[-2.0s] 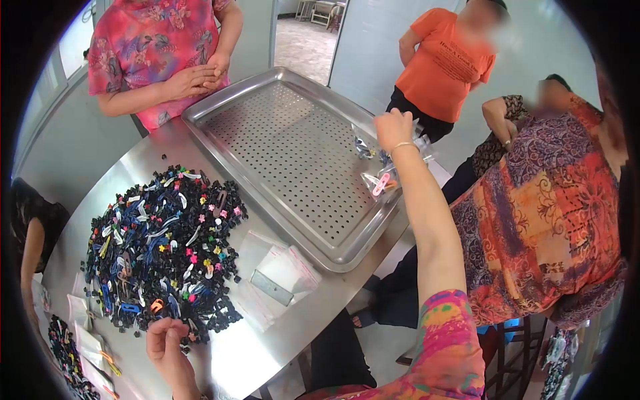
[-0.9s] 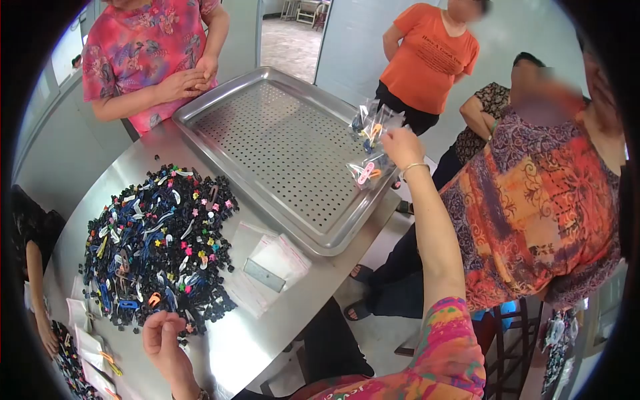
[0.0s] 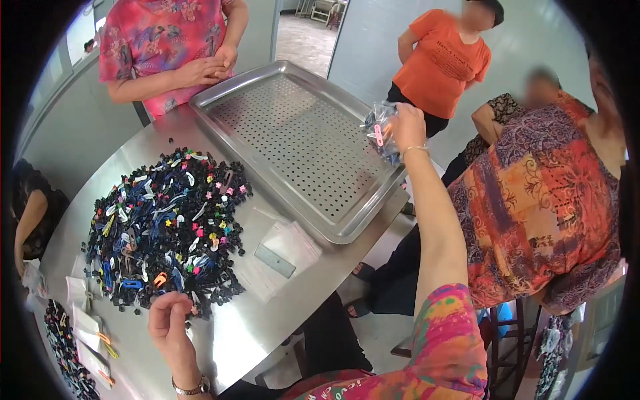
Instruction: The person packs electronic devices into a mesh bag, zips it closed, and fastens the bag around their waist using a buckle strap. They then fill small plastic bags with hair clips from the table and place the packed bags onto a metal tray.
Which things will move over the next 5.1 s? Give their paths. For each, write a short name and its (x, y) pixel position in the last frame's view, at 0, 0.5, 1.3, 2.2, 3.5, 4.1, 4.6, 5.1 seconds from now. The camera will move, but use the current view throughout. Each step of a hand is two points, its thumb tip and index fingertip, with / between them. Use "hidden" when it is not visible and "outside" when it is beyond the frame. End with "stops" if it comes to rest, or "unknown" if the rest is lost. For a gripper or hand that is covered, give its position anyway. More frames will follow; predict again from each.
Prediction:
small clear plastic bag: hidden hidden (261, 270) (239, 288) (170, 309) (158, 305) (161, 298) (165, 294)
left hand: (177, 303)/(176, 296) (175, 303)/(173, 294) (172, 299)/(172, 287) (166, 296)/(184, 286) (150, 306)/(184, 294) (142, 297)/(148, 291) (148, 296)/(153, 283) (152, 296)/(158, 280)
right hand: (394, 118)/(393, 109) (384, 150)/(382, 144) (270, 276)/(277, 260) (235, 274)/(234, 266) (185, 318)/(177, 318) (194, 338)/(184, 337) (208, 326)/(185, 322) (210, 322)/(183, 315)

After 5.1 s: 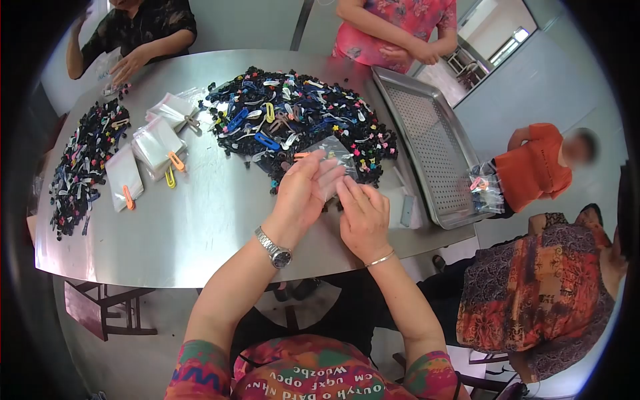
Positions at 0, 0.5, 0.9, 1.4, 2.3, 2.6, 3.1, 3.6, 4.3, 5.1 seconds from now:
small clear plastic bag: (331, 164) (331, 167) (326, 175) (300, 168) (260, 153) (263, 155) (261, 153) (260, 154) (266, 151) (234, 147)
white hair clip: hidden hidden hidden hidden (324, 145) (324, 145) (324, 145) (323, 148) (273, 154) (221, 147)
left hand: (313, 157)/(323, 152) (327, 167)/(328, 161) (314, 152)/(312, 145) (275, 136)/(283, 137) (238, 128)/(247, 125) (244, 127)/(253, 125) (244, 127)/(253, 126) (241, 127)/(249, 126) (242, 126)/(250, 126) (210, 133)/(217, 131)
right hand: (350, 209)/(341, 187) (338, 206)/(337, 189) (325, 209)/(325, 183) (327, 222)/(330, 197) (333, 142)/(332, 130) (335, 148)/(342, 120) (325, 163)/(325, 137) (329, 154)/(331, 147) (286, 161)/(288, 156) (288, 117)/(294, 115)

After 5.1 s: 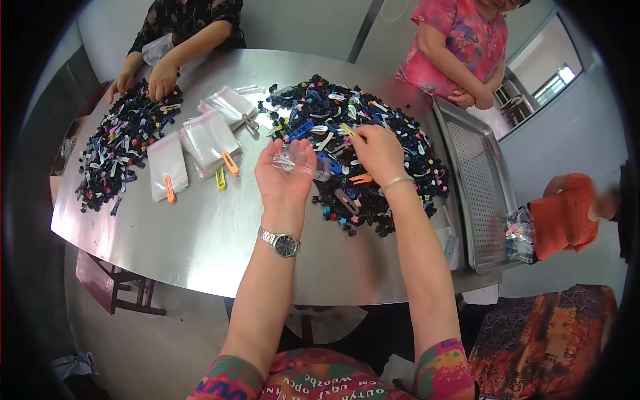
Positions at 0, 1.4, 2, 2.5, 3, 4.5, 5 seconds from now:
small clear plastic bag: (298, 163) (327, 181) (313, 172) (325, 179) (355, 190) (521, 239) (514, 247)
yellow hair clip: (348, 131) (319, 175) (304, 167) (318, 173) (343, 184) (519, 243) (509, 247)
white hair clip: (285, 161) (317, 169) (302, 162) (316, 167) hidden hidden hidden
small pink hair clip: (355, 219) (355, 219) (355, 219) (355, 219) (384, 194) hidden hidden
left hand: (274, 142)/(281, 141) (305, 148)/(312, 149) (287, 147)/(295, 146) (303, 149)/(311, 148) (326, 160)/(340, 156) (399, 206)/(400, 197) unknown
right hand: (355, 140)/(361, 138) (371, 223)/(379, 216) (357, 233)/(359, 226) (363, 234)/(366, 225) (372, 207)/(377, 193) (531, 243)/(525, 246) (517, 253)/(519, 248)

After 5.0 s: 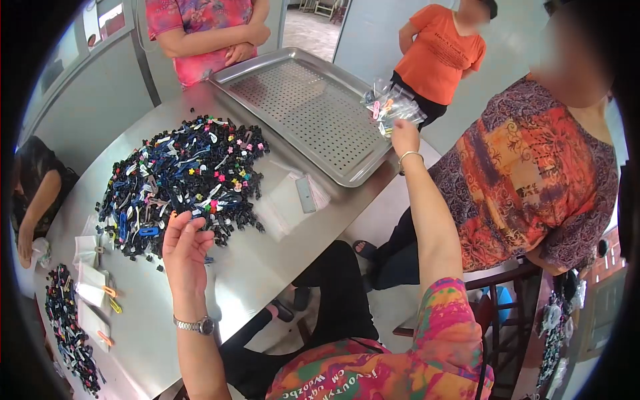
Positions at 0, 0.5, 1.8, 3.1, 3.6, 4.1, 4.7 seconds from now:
small clear plastic bag: hidden hidden (195, 224) (187, 222) (170, 225) (169, 221) (168, 219)
right hand: (396, 125)/(395, 119) (369, 131)/(367, 128) (228, 195)/(230, 173) (212, 222)/(208, 214) (210, 250)/(196, 247) (198, 233)/(202, 218) (190, 232)/(186, 228)

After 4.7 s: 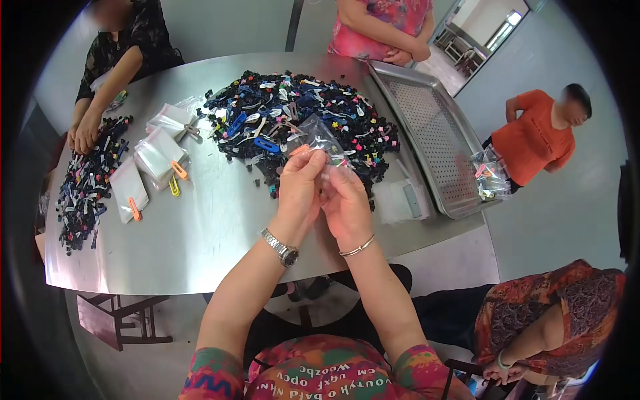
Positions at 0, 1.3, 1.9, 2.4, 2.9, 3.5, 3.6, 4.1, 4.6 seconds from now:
small clear plastic bag: (320, 145) (277, 160) (267, 156) (276, 156) (286, 156) (264, 151) (264, 152) (278, 155) (264, 152)
black hair clip: hidden hidden (339, 146) (344, 149) (297, 171) (251, 153) (249, 153) (259, 150) (254, 151)
white hair clip: hidden hidden hidden hidden (333, 152) (333, 152) (330, 154) (326, 155) (267, 154)
left hand: (319, 152)/(317, 146) (251, 132)/(260, 132) (240, 131)/(250, 127) (247, 130)/(256, 129) (262, 132)/(279, 132) (239, 137)/(249, 137) (236, 136)/(248, 134) (248, 135)/(257, 134) (241, 138)/(252, 139)
right hand: (336, 169)/(330, 163) (361, 190)/(368, 168) (333, 151)/(333, 141) (331, 157)/(338, 143) (305, 179)/(309, 171) (346, 156)/(348, 146) (337, 162)/(331, 148) (335, 156)/(336, 155) (327, 156)/(326, 150)

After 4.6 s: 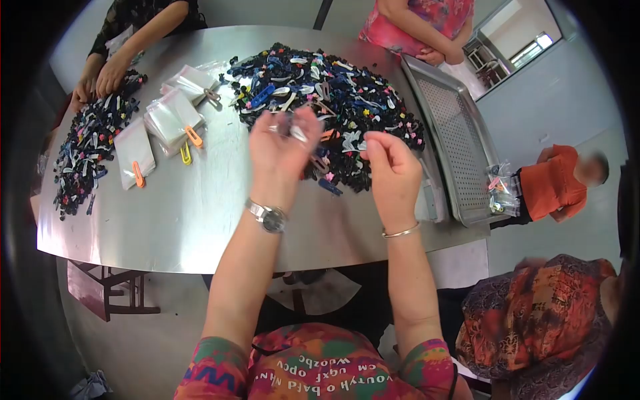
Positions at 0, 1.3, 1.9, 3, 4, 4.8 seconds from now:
small clear plastic bag: (293, 130) (328, 145) (329, 145) (309, 129) (392, 140) (504, 198)
black hair clip: (283, 127) (308, 133) (320, 143) (296, 125) (369, 161) hidden
white hair clip: (298, 133) (314, 135) (324, 143) (294, 122) hidden hidden
left hand: (271, 112)/(282, 114) (298, 115)/(309, 116) (310, 120)/(321, 123) (287, 108)/(300, 109) (355, 140)/(360, 135) (361, 146)/(364, 143)
right hand: (367, 147)/(365, 140) (362, 175)/(366, 166) (340, 163)/(347, 146) (331, 149)/(341, 120) (393, 154)/(386, 148) (507, 200)/(506, 205)

